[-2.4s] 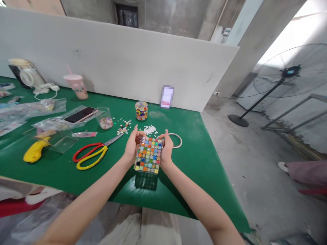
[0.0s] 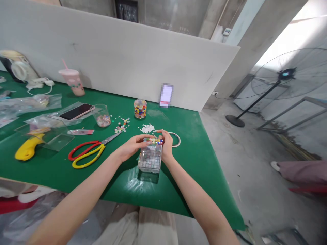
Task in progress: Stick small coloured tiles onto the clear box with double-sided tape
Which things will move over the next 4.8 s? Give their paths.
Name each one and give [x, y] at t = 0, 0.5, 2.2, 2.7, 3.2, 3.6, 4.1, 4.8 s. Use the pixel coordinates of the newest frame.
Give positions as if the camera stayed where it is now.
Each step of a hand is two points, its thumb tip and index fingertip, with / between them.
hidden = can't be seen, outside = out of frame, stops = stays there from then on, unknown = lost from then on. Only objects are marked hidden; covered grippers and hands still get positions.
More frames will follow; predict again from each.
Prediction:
clear box with coloured mosaic tiles: [151, 155] [149, 155] hidden hidden hidden [133, 168] [130, 172] [129, 177]
right hand: [160, 129]/[157, 130] [157, 121]/[158, 121] [158, 150]/[160, 155] [158, 148]/[159, 149] [158, 147]/[157, 147] [159, 145]/[157, 147] [157, 142]/[155, 145] [146, 130]/[147, 141]

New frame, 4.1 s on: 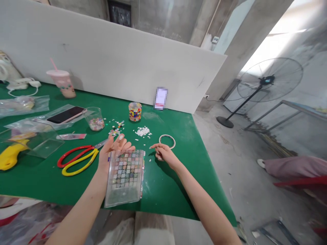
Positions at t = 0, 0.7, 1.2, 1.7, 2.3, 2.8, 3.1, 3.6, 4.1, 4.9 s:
clear box with coloured mosaic tiles: [125, 177] [119, 182] [132, 169] [134, 162] [137, 160] stops
left hand: [112, 134]/[116, 142] [104, 136]/[108, 146] [119, 134]/[124, 138] [118, 135]/[117, 143] [140, 133]/[138, 136] [129, 112]/[127, 111] [120, 113]/[119, 110] [118, 113]/[116, 109] [122, 116]/[121, 113] [120, 130]/[118, 126]
right hand: [152, 145]/[150, 147] [142, 133]/[143, 144] [152, 133]/[148, 148] [153, 134]/[149, 145] [136, 125]/[135, 118] [147, 118]/[142, 118] [156, 117]/[152, 122] [161, 125]/[160, 127] [158, 126]/[158, 127] [159, 126]/[159, 127]

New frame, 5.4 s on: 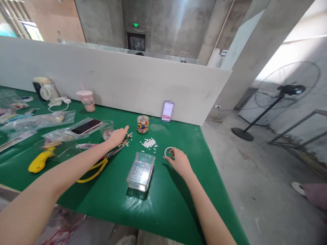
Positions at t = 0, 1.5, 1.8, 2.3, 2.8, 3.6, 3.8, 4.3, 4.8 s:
thin white double-sided tape roll: [172, 154] [171, 146] [169, 148] [169, 141] [166, 145] [169, 141] [167, 145] [164, 141] [160, 140]
left hand: [132, 134]/[131, 131] [159, 137]/[172, 122] [158, 134]/[167, 132] [162, 128]/[164, 137] [152, 129]/[161, 128] [155, 133]/[164, 125] [153, 134]/[166, 127] [151, 131]/[160, 123] [147, 127]/[155, 121]
right hand: [166, 155]/[169, 153] [173, 150]/[165, 141] [164, 165]/[160, 138] [169, 156]/[160, 149] [172, 162]/[161, 149] [172, 150]/[158, 147] [167, 151]/[154, 155] [173, 144]/[160, 148] [167, 147]/[156, 141]

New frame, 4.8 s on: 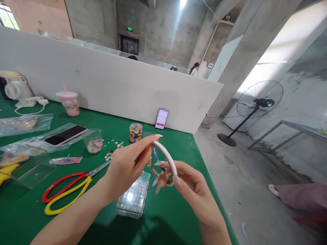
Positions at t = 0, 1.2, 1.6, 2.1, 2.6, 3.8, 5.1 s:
thin white double-sided tape roll: [163, 163] [171, 166] [168, 170] [168, 173] [163, 169] [170, 182] [176, 180]
left hand: [147, 146]/[157, 139] [158, 152]/[163, 141] [154, 154]/[161, 157] [154, 158]/[169, 146] [152, 149]/[161, 148] [158, 187]/[162, 167] [171, 186]/[170, 166]
right hand: [174, 176]/[160, 167] [181, 183]/[167, 172] [182, 182]/[163, 176] [177, 187]/[164, 187] [170, 190]/[164, 188] [179, 212]/[164, 216] [172, 209]/[170, 205]

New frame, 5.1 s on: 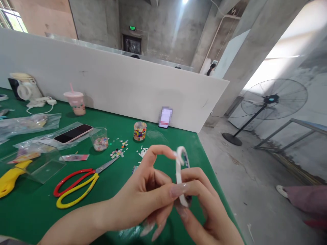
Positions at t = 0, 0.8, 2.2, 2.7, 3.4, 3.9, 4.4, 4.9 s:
thin white double-sided tape roll: [183, 176] [184, 168] [187, 173] [192, 182] [185, 177] [185, 181] [191, 185] [182, 188]
small yellowish mosaic tile: hidden hidden hidden hidden hidden hidden [165, 178] [165, 189]
left hand: [179, 182]/[177, 162] [175, 189]/[184, 151] [169, 197]/[183, 170] [157, 151]/[163, 161] [169, 162]/[181, 168] [171, 162]/[178, 176] [171, 186]/[179, 178] [170, 200]/[177, 192]
right hand: [179, 204]/[177, 201] [189, 199]/[181, 193] [200, 209]/[186, 199] [214, 209]/[196, 207] [198, 195]/[188, 200] [202, 198]/[192, 204] [211, 200]/[195, 207] [198, 207]/[189, 208]

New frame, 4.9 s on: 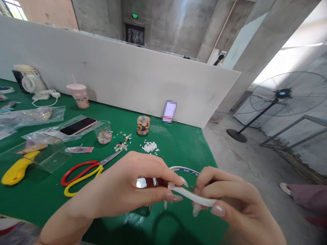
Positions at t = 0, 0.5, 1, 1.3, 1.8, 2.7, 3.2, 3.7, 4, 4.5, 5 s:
thin white double-sided tape roll: [191, 186] [191, 182] [192, 178] [189, 171] [211, 146] [186, 151] [162, 156] [162, 156] [162, 156] hidden hidden
small yellowish mosaic tile: [171, 185] hidden hidden hidden hidden hidden [177, 169] [182, 170] [178, 168] [171, 163] [167, 161]
left hand: [177, 197]/[185, 189] [176, 188]/[187, 189] [180, 173]/[191, 163] [174, 162]/[190, 144] [116, 102]/[112, 94] [163, 145]/[151, 137] [161, 163]/[172, 180] [173, 189]/[184, 189] [165, 180]/[179, 180] [163, 169]/[168, 178] [161, 166]/[165, 175]
right hand: [208, 206]/[197, 206] [206, 205]/[198, 202] [199, 191]/[193, 198] [198, 183]/[191, 193] [194, 160]/[189, 160] [161, 163]/[155, 147] [183, 168]/[173, 155] [190, 190]/[180, 155] [185, 189]/[179, 156] [177, 181]/[171, 150] [176, 186]/[172, 148]

